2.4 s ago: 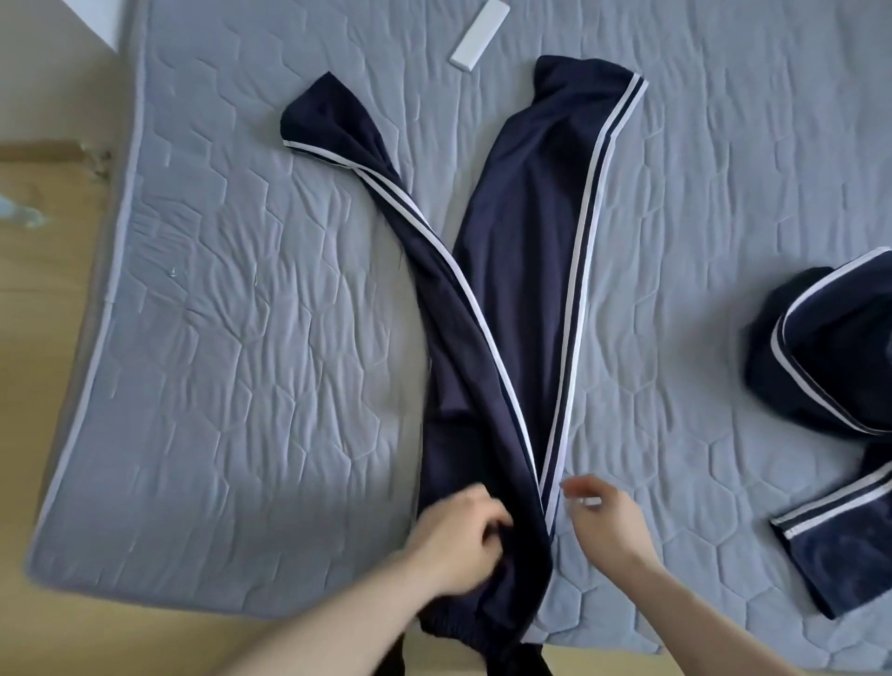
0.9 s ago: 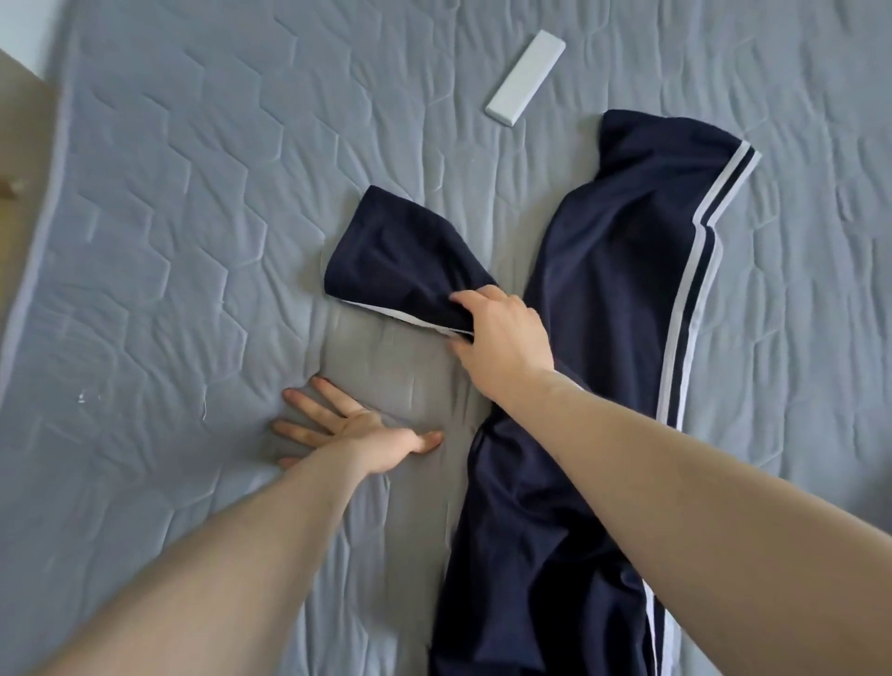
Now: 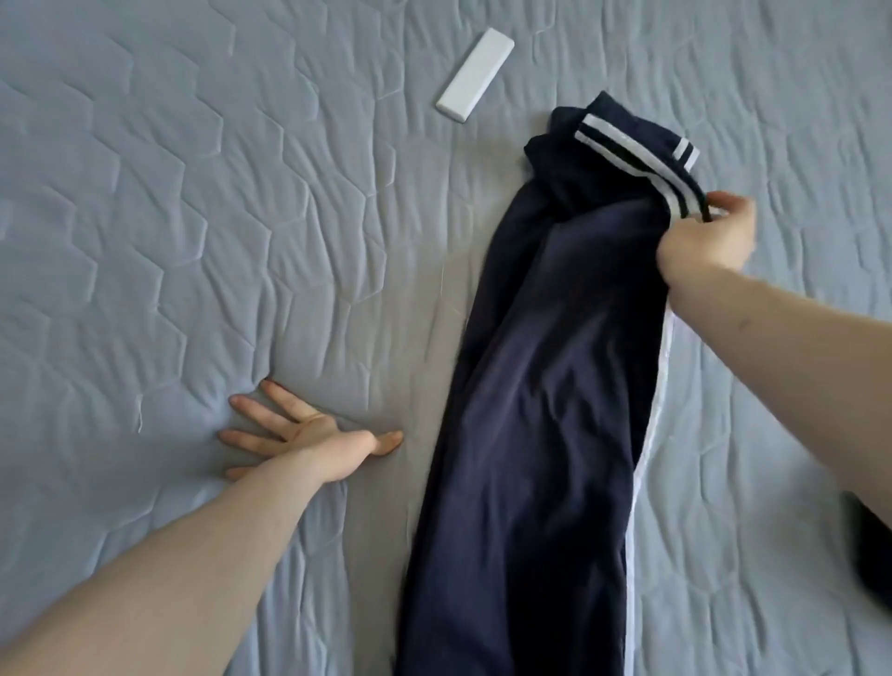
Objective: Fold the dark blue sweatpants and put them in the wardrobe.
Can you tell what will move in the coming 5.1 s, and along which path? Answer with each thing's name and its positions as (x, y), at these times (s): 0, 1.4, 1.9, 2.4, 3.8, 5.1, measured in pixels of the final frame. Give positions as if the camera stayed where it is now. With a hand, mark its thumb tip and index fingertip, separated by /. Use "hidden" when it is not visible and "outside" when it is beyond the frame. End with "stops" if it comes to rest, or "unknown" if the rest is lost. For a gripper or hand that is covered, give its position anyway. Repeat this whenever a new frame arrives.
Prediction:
dark blue sweatpants with white stripes: (551, 418) (535, 554) outside outside outside outside
left hand: (415, 423)/(250, 385) outside outside outside outside (523, 608)/(444, 523)
right hand: (688, 218)/(698, 200) outside outside outside outside (792, 650)/(739, 650)

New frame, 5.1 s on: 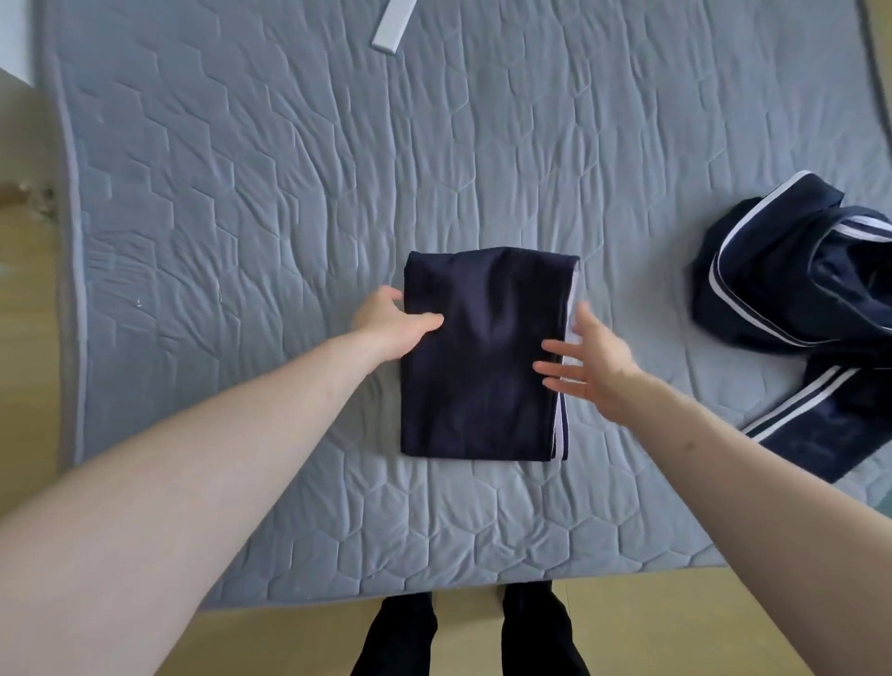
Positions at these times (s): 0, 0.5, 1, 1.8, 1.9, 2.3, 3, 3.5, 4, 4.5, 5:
dark blue sweatpants with white stripes: (485, 355) (485, 353) (478, 413) (390, 664) outside hidden hidden hidden hidden hidden hidden
left hand: (443, 313)/(405, 295) (498, 305)/(475, 238) (417, 398)/(411, 396) (181, 668)/(87, 494) outside unknown
right hand: (572, 301)/(565, 325) (493, 420)/(516, 436) (553, 389)/(584, 394) (547, 594)/(593, 490) outside/(605, 568) unknown

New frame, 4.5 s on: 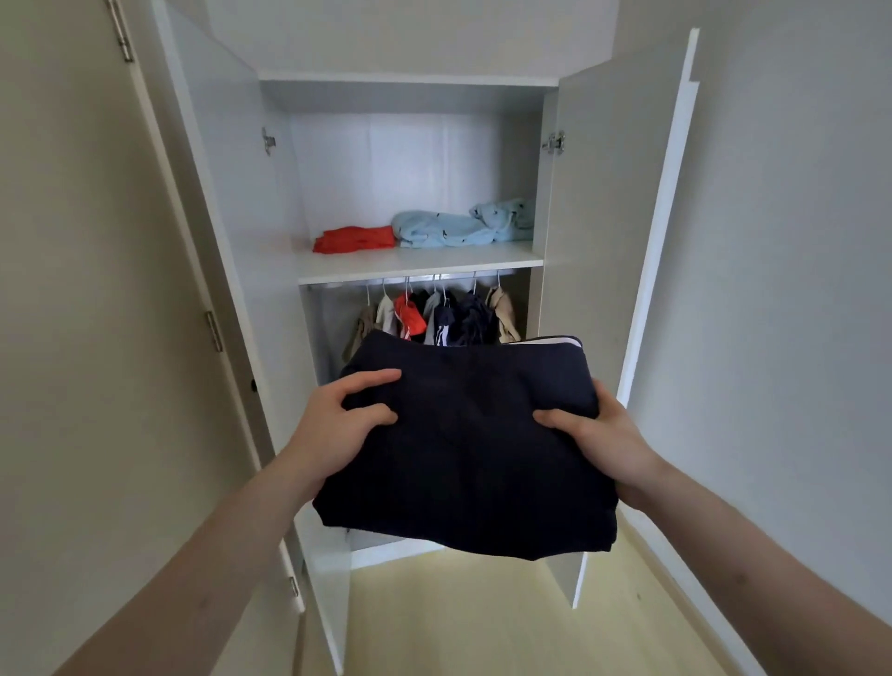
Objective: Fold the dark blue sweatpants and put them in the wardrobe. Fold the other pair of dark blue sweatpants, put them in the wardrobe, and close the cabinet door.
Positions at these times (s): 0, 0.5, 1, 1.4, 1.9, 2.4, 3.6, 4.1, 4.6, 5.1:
dark blue sweatpants with white stripes: (468, 446) (443, 330) (429, 266) (405, 238) (378, 246) (360, 247) hidden hidden hidden hidden
left hand: (394, 409)/(402, 367) (392, 308)/(399, 280) (392, 251)/(396, 233) (374, 225)/(376, 211) (365, 234)/(354, 222) (374, 253)/(362, 246) (553, 353)/(570, 341) (856, 644)/outside unknown
right hand: (536, 413)/(555, 376) (487, 312)/(501, 293) (458, 251)/(469, 244) (431, 225)/(442, 221) (398, 240)/(406, 227) (384, 253)/(388, 241) (598, 377)/(617, 356) outside unknown

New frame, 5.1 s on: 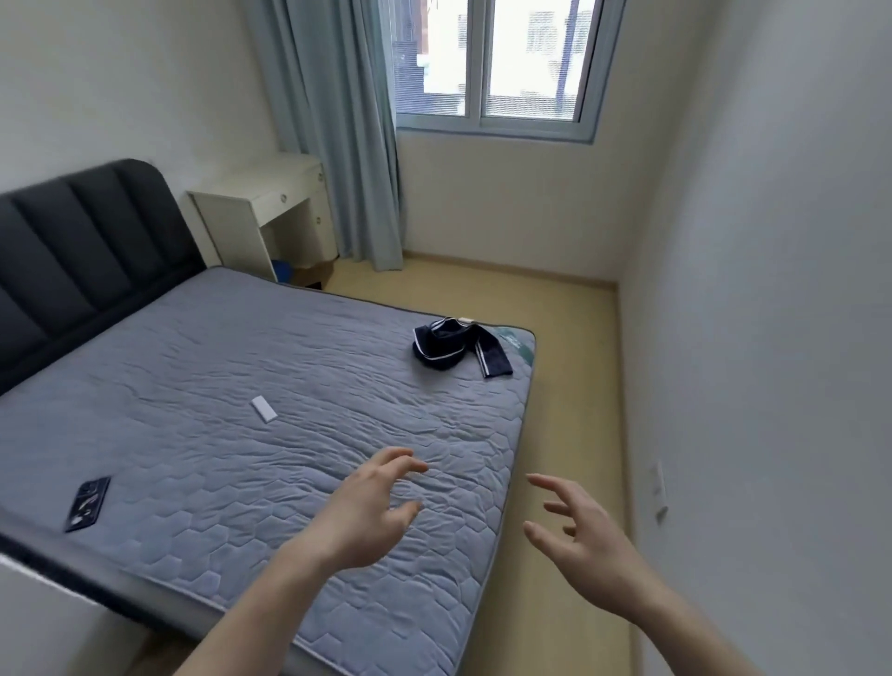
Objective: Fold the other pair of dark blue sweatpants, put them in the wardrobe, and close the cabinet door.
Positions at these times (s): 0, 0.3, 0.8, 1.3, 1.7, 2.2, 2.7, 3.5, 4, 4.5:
shiny dark blue sweatpants with white stripes: (457, 344) (457, 344) (457, 344) (457, 344) (457, 344) (458, 344) (459, 297) (487, 322) (465, 344) (468, 338)
left hand: (422, 497)/(430, 464) (480, 438)/(482, 414) (451, 350)/(449, 337) (449, 295)/(446, 287) (436, 316)/(431, 308) (441, 351)/(437, 347) (451, 322)/(441, 317) (463, 353)/(469, 362) (435, 295)/(445, 294) (479, 341)/(473, 333)
right hand: (526, 523)/(527, 476) (572, 422)/(565, 392) (529, 326)/(521, 312) (505, 287)/(499, 280) (474, 307)/(465, 302) (457, 348)/(452, 343) (467, 274)/(471, 267) (497, 241)/(502, 241) (481, 305)/(477, 303) (479, 298)/(482, 289)

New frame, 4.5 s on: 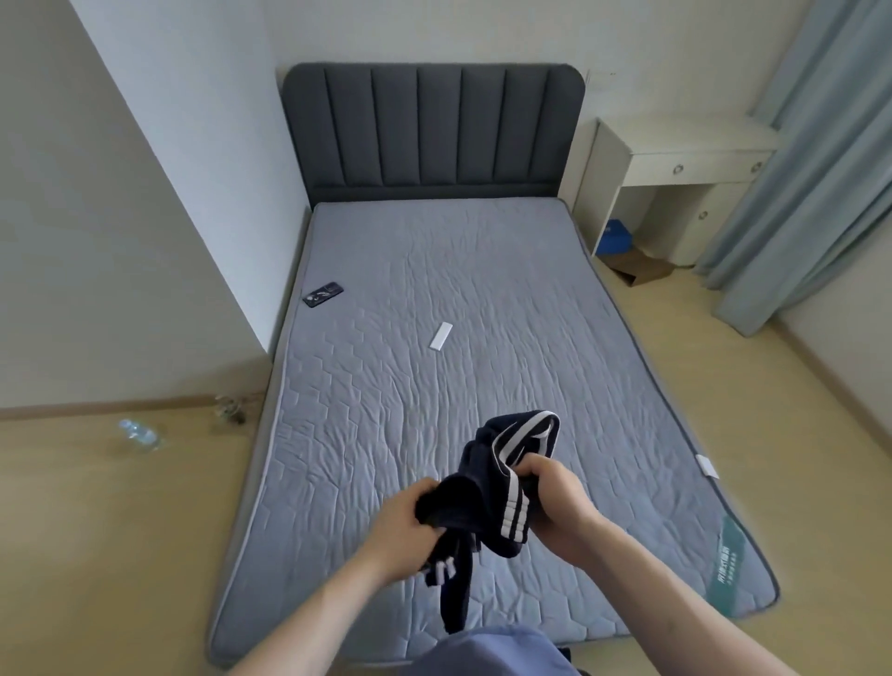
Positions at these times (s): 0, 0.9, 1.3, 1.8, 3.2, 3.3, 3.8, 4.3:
shiny dark blue sweatpants with white stripes: (485, 499) (474, 543) (483, 501) (484, 279) (469, 488) (468, 489) (471, 488) (495, 477)
left hand: (446, 523)/(454, 507) (393, 491)/(409, 498) (432, 432)/(409, 439) (418, 124)/(419, 122) (453, 609)/(441, 602) (453, 607)/(442, 609) (461, 600)/(439, 571) (544, 592)/(547, 562)
right hand: (515, 482)/(522, 479) (551, 511)/(545, 521) (545, 435)/(555, 445) (576, 147)/(570, 156) (531, 607)/(516, 598) (527, 616)/(516, 603) (534, 599)/(526, 597) (580, 568)/(570, 567)

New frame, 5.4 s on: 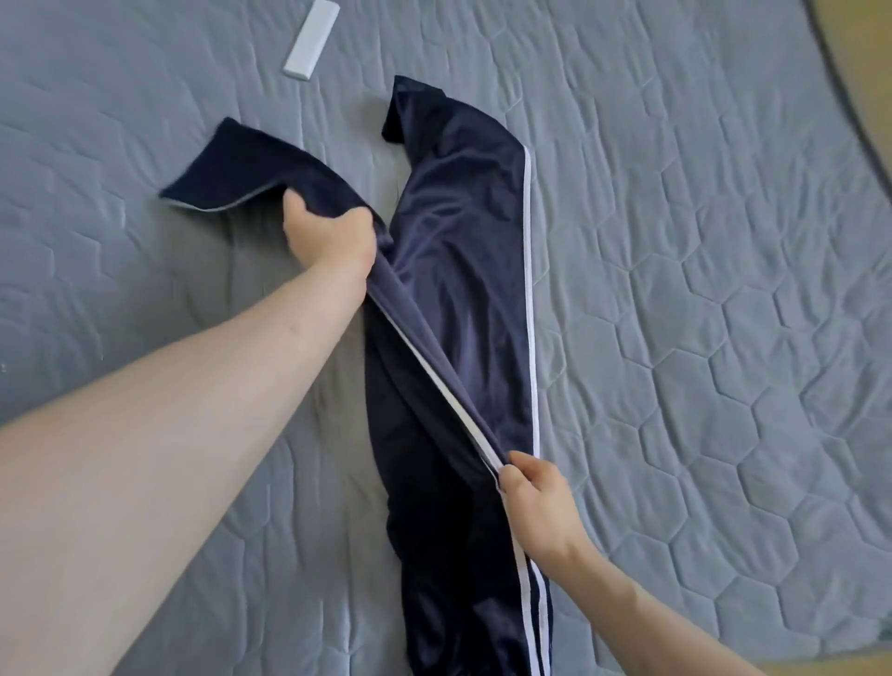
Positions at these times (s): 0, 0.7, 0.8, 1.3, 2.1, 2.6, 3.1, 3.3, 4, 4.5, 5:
shiny dark blue sweatpants with white stripes: (453, 376) (461, 345) (461, 345) (453, 302) (460, 290) (458, 335) (461, 371) (467, 377) (454, 416) (458, 324) (462, 310)
left hand: (359, 213)/(299, 185) (360, 315)/(289, 280) (369, 326)/(294, 278) (367, 327)/(292, 265) (366, 323)/(293, 262) (359, 321)/(297, 281) (421, 574)/(407, 594) (450, 663)/(444, 641) outside (364, 362)/(361, 341) (419, 444)/(387, 444)
right hand: (511, 481)/(529, 490) (540, 379)/(555, 338) (514, 324)/(521, 279) (432, 186)/(411, 182) (474, 130)/(477, 96) (505, 416)/(530, 365) (519, 605)/(522, 589) (530, 652)/(528, 632) outside/(547, 615) (577, 356)/(562, 368) (516, 446)/(549, 438)

